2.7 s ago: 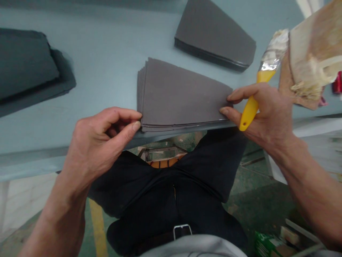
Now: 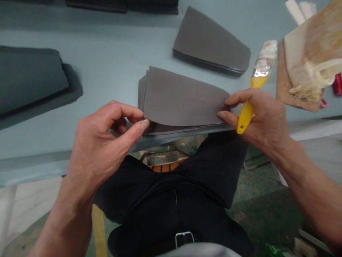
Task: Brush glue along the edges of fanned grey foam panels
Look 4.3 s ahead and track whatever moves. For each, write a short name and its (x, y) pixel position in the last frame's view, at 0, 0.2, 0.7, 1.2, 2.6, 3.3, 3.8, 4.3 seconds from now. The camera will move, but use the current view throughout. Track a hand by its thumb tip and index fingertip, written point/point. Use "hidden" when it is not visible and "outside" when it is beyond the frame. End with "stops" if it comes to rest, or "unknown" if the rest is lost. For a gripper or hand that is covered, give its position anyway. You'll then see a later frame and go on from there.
yellow-handled glue brush: (258, 83) (258, 82) (255, 87) (252, 90) (254, 90) (253, 90) (256, 87) (256, 86)
grey tapered foam panel: (184, 99) (185, 99) (186, 100) (190, 99) (193, 98) (188, 97) (183, 100) (184, 99)
left hand: (146, 121)/(143, 122) (145, 113)/(145, 121) (156, 117)/(161, 132) (174, 116)/(177, 123) (175, 101)/(169, 90) (168, 109)/(162, 106) (152, 118)/(152, 126) (148, 109)/(147, 134)

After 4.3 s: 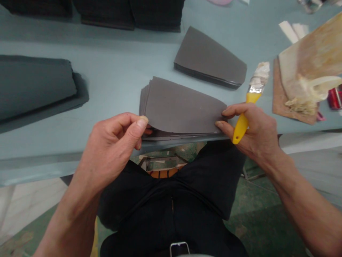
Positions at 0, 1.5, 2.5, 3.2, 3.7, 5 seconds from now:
left hand: (148, 117)/(146, 140) (151, 119)/(148, 136) (148, 113)/(145, 135) (148, 125)/(149, 127) (158, 120)/(150, 130) (144, 116)/(142, 138)

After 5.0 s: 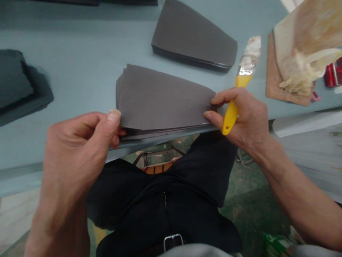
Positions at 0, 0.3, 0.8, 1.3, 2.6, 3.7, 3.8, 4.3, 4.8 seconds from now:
yellow-handled glue brush: (242, 82) (243, 81) (242, 81) (242, 82) (185, 72) (189, 82) (189, 81) (191, 84) (193, 83)
grey tapered foam panel: (164, 100) (164, 99) (164, 99) (164, 100) (157, 100) stops
left hand: (116, 115)/(119, 140) (122, 119)/(121, 133) (122, 121)/(116, 133) unknown
right hand: (204, 114)/(211, 106) (204, 114)/(211, 106) (203, 115)/(211, 105) (205, 114)/(211, 104) (162, 121)/(160, 104) (171, 122)/(168, 113) (170, 122)/(169, 113) stops

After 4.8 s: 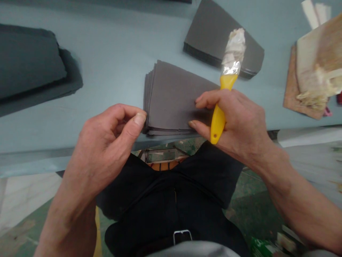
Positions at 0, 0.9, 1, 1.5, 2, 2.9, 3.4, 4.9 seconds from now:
yellow-handled glue brush: (227, 84) (227, 82) (227, 82) (227, 82) (222, 87) (223, 88) (227, 93) (270, 69)
grey tapered foam panel: (188, 99) (188, 98) (188, 98) (188, 98) (192, 101) (194, 103) (193, 100) (206, 63)
left hand: (146, 117)/(149, 124) (152, 118)/(147, 127) (151, 119)/(147, 127) (151, 121)/(147, 128) (152, 120)/(144, 124) (150, 118)/(146, 122) (161, 117)/(152, 110) (182, 51)/(177, 48)
right hand: (193, 122)/(195, 109) (189, 124)/(195, 108) (190, 123)/(195, 108) (191, 122)/(194, 108) (190, 119)/(195, 107) (191, 117)/(196, 105) (181, 134)/(193, 113) (228, 67)/(229, 88)

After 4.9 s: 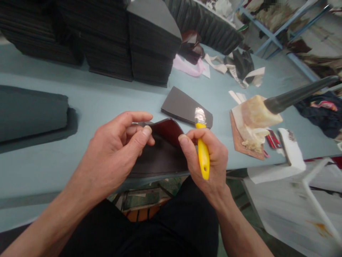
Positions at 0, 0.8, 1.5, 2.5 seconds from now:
yellow-handled glue brush: (202, 139) (200, 141) (194, 141) (194, 140)
left hand: (153, 128)/(153, 121) (145, 133)/(142, 148) (156, 147)/(160, 142) (147, 143)/(145, 132)
right hand: (181, 136)/(184, 146) (179, 138)/(183, 148) (168, 148)/(173, 151) (172, 145)/(171, 145)

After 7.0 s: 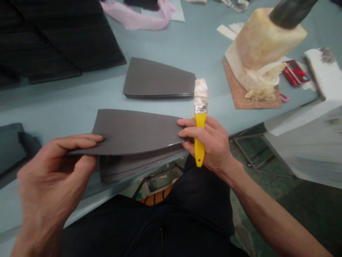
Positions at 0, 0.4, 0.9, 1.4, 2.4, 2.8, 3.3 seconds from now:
yellow-handled glue brush: (200, 121) (203, 122) (206, 122) (206, 128) (206, 135) (206, 137) (206, 140)
grey tapered foam panel: (136, 133) (140, 136) (143, 141) (145, 145) (146, 150) (143, 149) (143, 146)
right hand: (183, 137)/(179, 136) (185, 137)/(182, 137) (190, 136)/(186, 138) (191, 142)/(186, 144) (195, 145)/(186, 149) (196, 145)/(187, 149) (192, 155)/(189, 149)

